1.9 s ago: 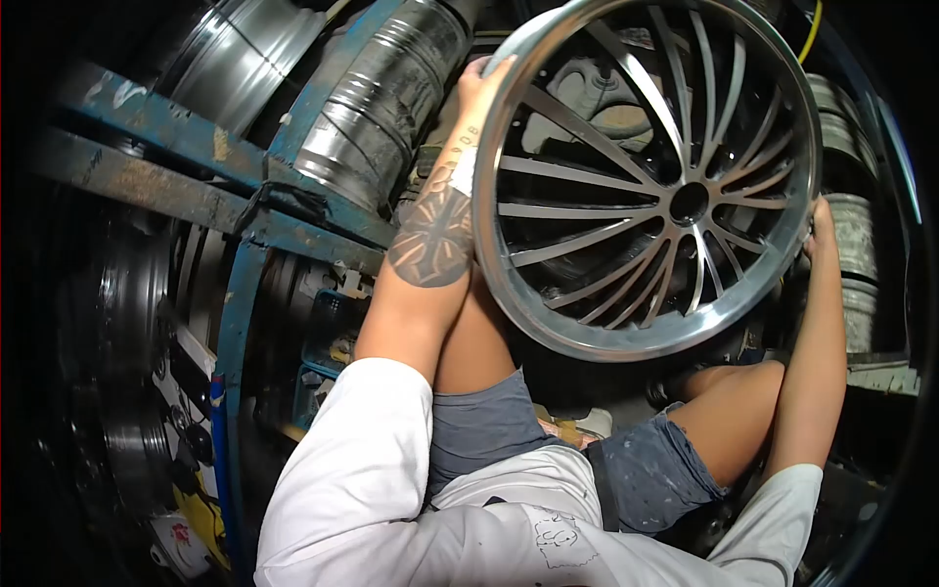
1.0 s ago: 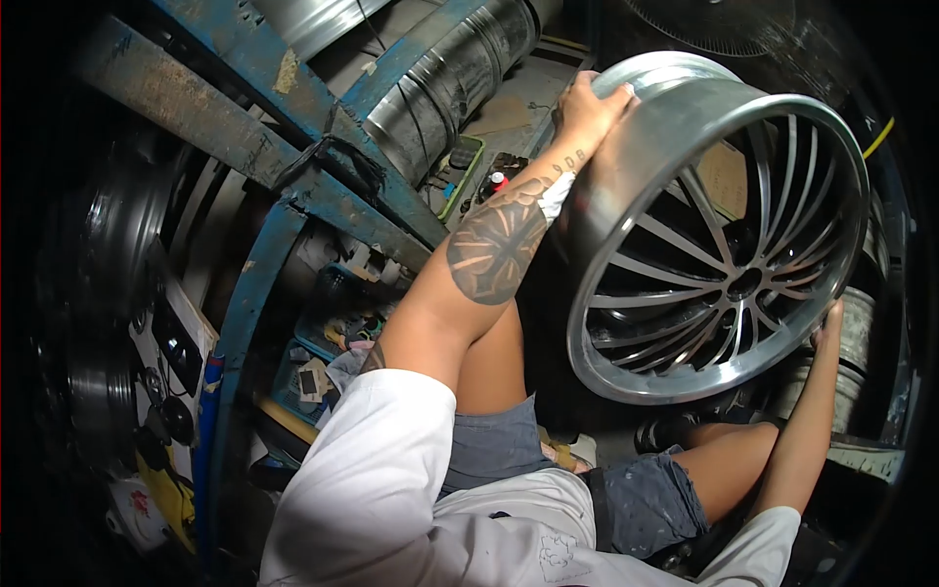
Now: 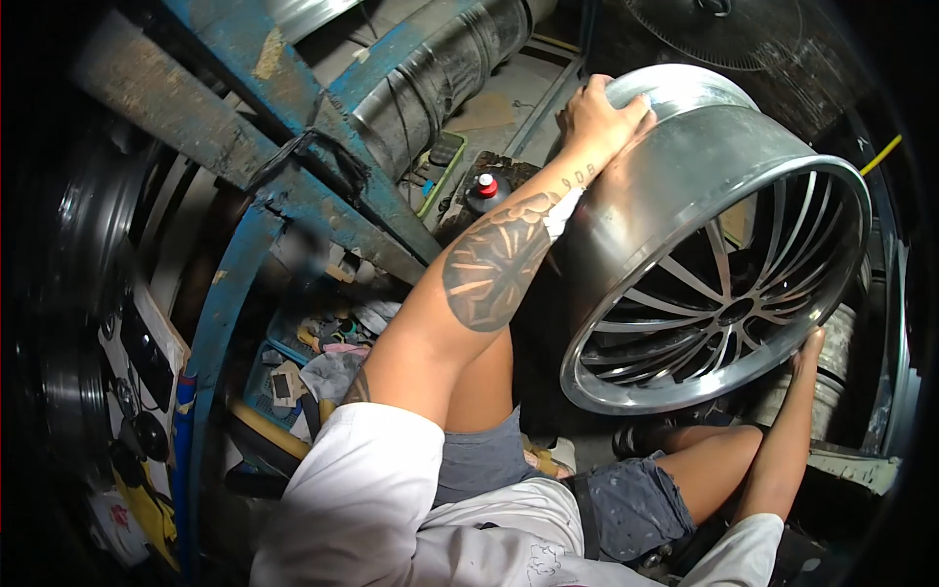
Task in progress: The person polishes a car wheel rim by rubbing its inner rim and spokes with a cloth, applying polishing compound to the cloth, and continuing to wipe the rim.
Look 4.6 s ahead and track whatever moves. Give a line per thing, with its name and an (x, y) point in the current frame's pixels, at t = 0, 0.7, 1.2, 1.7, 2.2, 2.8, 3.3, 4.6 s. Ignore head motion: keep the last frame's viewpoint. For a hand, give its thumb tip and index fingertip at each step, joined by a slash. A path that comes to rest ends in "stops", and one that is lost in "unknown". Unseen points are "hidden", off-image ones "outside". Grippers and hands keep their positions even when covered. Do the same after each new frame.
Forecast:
silver multi-spoke wheel rim: (712, 247) (715, 255) (713, 254) (716, 253) (713, 254) (706, 253) (697, 264) (744, 294)
left hand: (644, 102)/(609, 84) (650, 101)/(612, 82) (647, 102)/(609, 84) (648, 101)/(611, 82) (627, 91)/(618, 90) (611, 93)/(610, 92) (616, 93)/(609, 90) (608, 96)/(601, 101)
right hand: (810, 315)/(803, 312) (806, 319)/(801, 315) (808, 319)/(802, 314) (808, 319)/(802, 312) (807, 319)/(801, 314) (808, 313)/(802, 310) (806, 318)/(799, 314) (846, 371)/(838, 362)

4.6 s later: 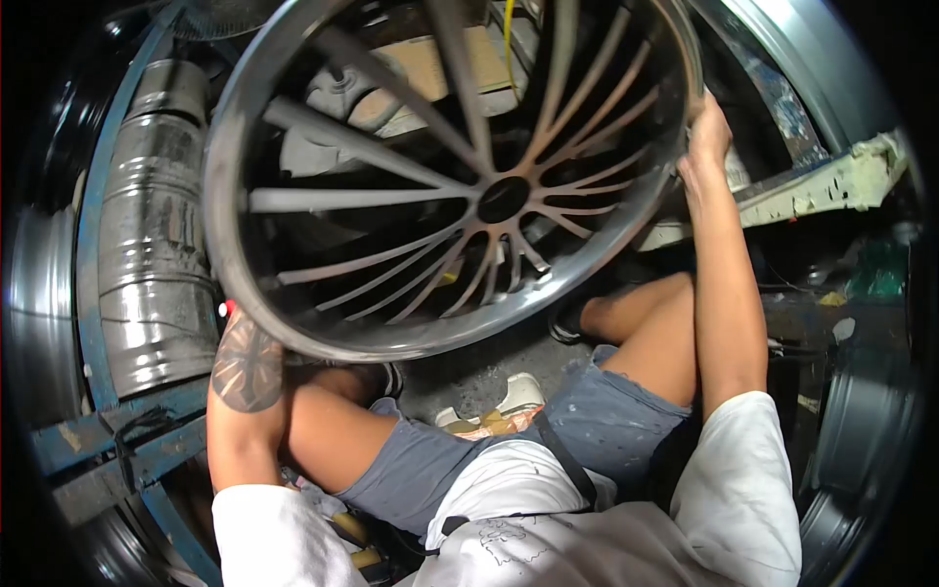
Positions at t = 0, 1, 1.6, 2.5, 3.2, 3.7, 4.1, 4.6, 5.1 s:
silver multi-spoke wheel rim: (462, 161) (417, 149) (424, 157) (412, 182) (425, 164) (416, 157) (437, 135) (396, 160) (410, 164)
green-stained white polishing cloth: hidden (652, 14) (654, 33) (608, 116) hidden hidden hidden (623, 130) (649, 116)
left hand: (194, 183)/(208, 180) (198, 180)/(219, 178) (206, 172)/(234, 173) (200, 159)/(221, 179) (198, 157)/(202, 158) (207, 155)/(208, 158) (135, 175)/(184, 115) (174, 181)/(148, 152) (146, 177)/(153, 144)
right hand: (699, 90)/(682, 89) (646, 9)/(645, 8) (658, 27)/(649, 25) (602, 74)/(596, 81) (603, 76)/(597, 84) (602, 73)/(596, 81) (603, 74)/(593, 77) (609, 83)/(596, 84) (636, 67)/(637, 63)

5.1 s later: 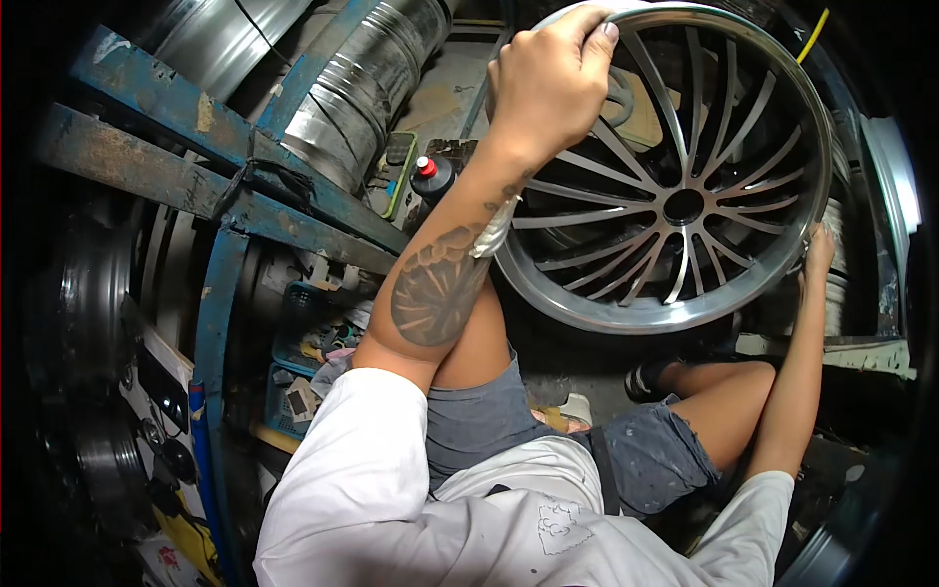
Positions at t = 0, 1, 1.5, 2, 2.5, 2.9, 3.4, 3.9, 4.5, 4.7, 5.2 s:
silver multi-spoke wheel rim: (660, 173) (648, 179) (654, 183) (649, 182) (631, 167) (657, 177) (669, 206) (652, 186) (649, 169) (650, 171) (679, 188)
green-stained white polishing cloth: (803, 258) (812, 247) (731, 358) (694, 367) (802, 340) (758, 303) (753, 314) (808, 301) (782, 339) (751, 328) (737, 322)
left hand: (613, 24)/(603, 10) (597, 7)/(583, 6) (584, 10)/outside (582, 13)/(548, 9) (555, 11)/(510, 12) (595, 13)/(554, 22) (650, 51)/(624, 37) (509, 61)/(508, 67) (557, 22)/(526, 36) (562, 28)/(533, 40) (705, 176)/(725, 169)
right hand: (814, 216)/(814, 214) (820, 244)/(822, 244) (755, 345)/(751, 325) (710, 355)/(702, 334) (819, 330)/(821, 325) (773, 273)/(765, 259) (776, 295)/(776, 278) (826, 295)/(822, 287) (809, 332)/(800, 293) (777, 315)/(772, 281) (757, 304)/(748, 271)

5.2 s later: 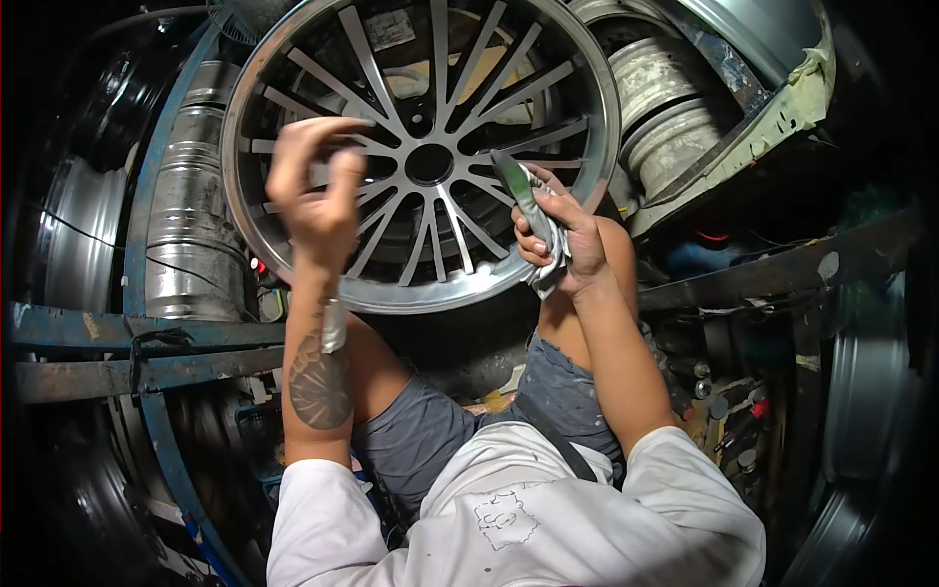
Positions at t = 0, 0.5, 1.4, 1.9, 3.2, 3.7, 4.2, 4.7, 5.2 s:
green-stained white polishing cloth: (537, 220) (517, 230) (528, 228) (526, 238) (517, 235) (512, 201) (520, 187) (535, 202) (507, 295)
left hand: (347, 147)/(359, 124) (461, 190)/(460, 168) (490, 186)/(487, 166) (489, 183)/(474, 173) (500, 192)/(506, 184) (486, 188)/(484, 180) (517, 209)/(518, 199) (550, 239)/(542, 230) (500, 315)/(498, 287)
right hand: (542, 190)/(518, 167) (522, 208)/(497, 179) (532, 197)/(512, 188) (526, 208)/(494, 167) (515, 194)/(513, 183) (509, 212)/(522, 195) (527, 196)/(537, 191) (557, 210)/(552, 194) (559, 319)/(573, 273)

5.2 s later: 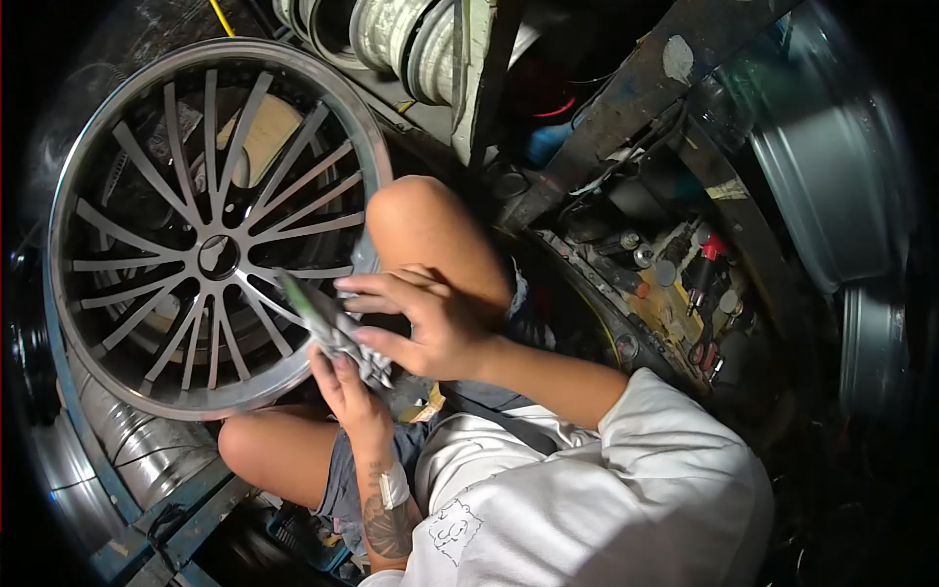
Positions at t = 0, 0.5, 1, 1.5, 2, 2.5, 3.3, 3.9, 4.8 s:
green-stained white polishing cloth: (335, 329) (449, 360) (547, 290) (582, 254) (583, 262) (584, 261) (546, 253) (496, 254) (429, 358)
small clear bottle with black cap: hidden (589, 225) (604, 221) (640, 254) (638, 248) (643, 252) (613, 243) (584, 217) hidden
left hand: (335, 354)/(325, 325) (438, 385)/(445, 368) (534, 309)/(538, 293) (574, 269)/(576, 262) (578, 284)/(573, 270) (577, 285)/(572, 265) (536, 271)/(541, 263) (483, 276)/(483, 273) (420, 380)/(405, 375)
right hand: (364, 338)/(347, 285) (602, 229)/(623, 220) (592, 220)/(608, 217) (650, 235)/(652, 211) (614, 269)/(639, 231) (614, 273)/(639, 236) (624, 219)/(622, 215) (582, 222)/(600, 218) (530, 242)/(528, 225)

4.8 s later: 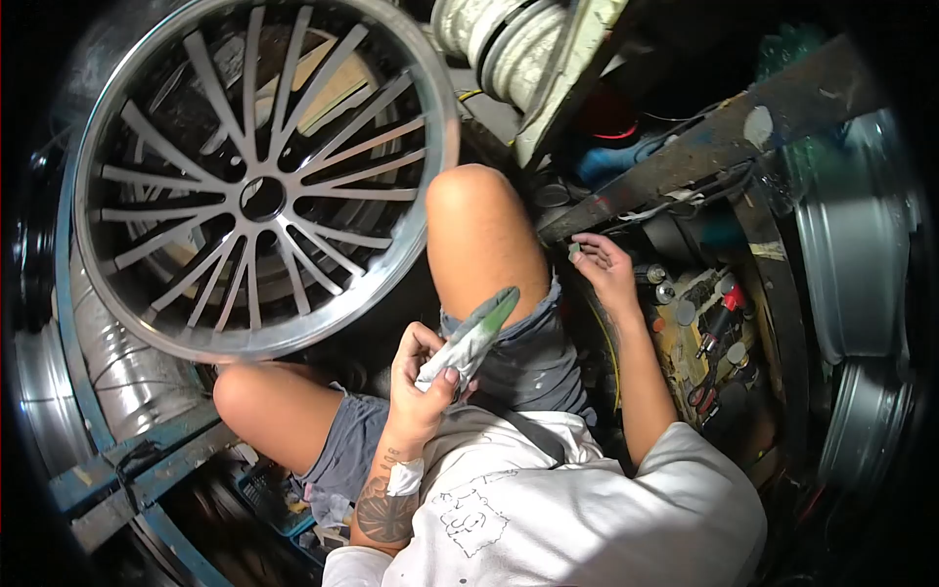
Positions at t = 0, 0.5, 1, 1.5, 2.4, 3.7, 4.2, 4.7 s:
green-stained white polishing cloth: (467, 345) (446, 368) (456, 352) (432, 363) (417, 372) (424, 371) stops
green polishing compound piece: (575, 249) (453, 262) (456, 239) (454, 286) (444, 329) (460, 322) (467, 330) (465, 343)
left hand: (455, 365)/(437, 357) (432, 390)/(430, 350) (458, 379)/(427, 353) (425, 382)/(427, 346) (420, 390)/(414, 351) (417, 395)/(418, 358) (424, 398)/(425, 362) (424, 394)/(426, 359)
right hand: (574, 255)/(574, 239) (474, 256)/(450, 244) (474, 231)/(448, 219) (471, 309)/(446, 245) (459, 350)/(428, 327) (475, 343)/(448, 311) (483, 356)/(458, 326) (480, 367)/(457, 335)

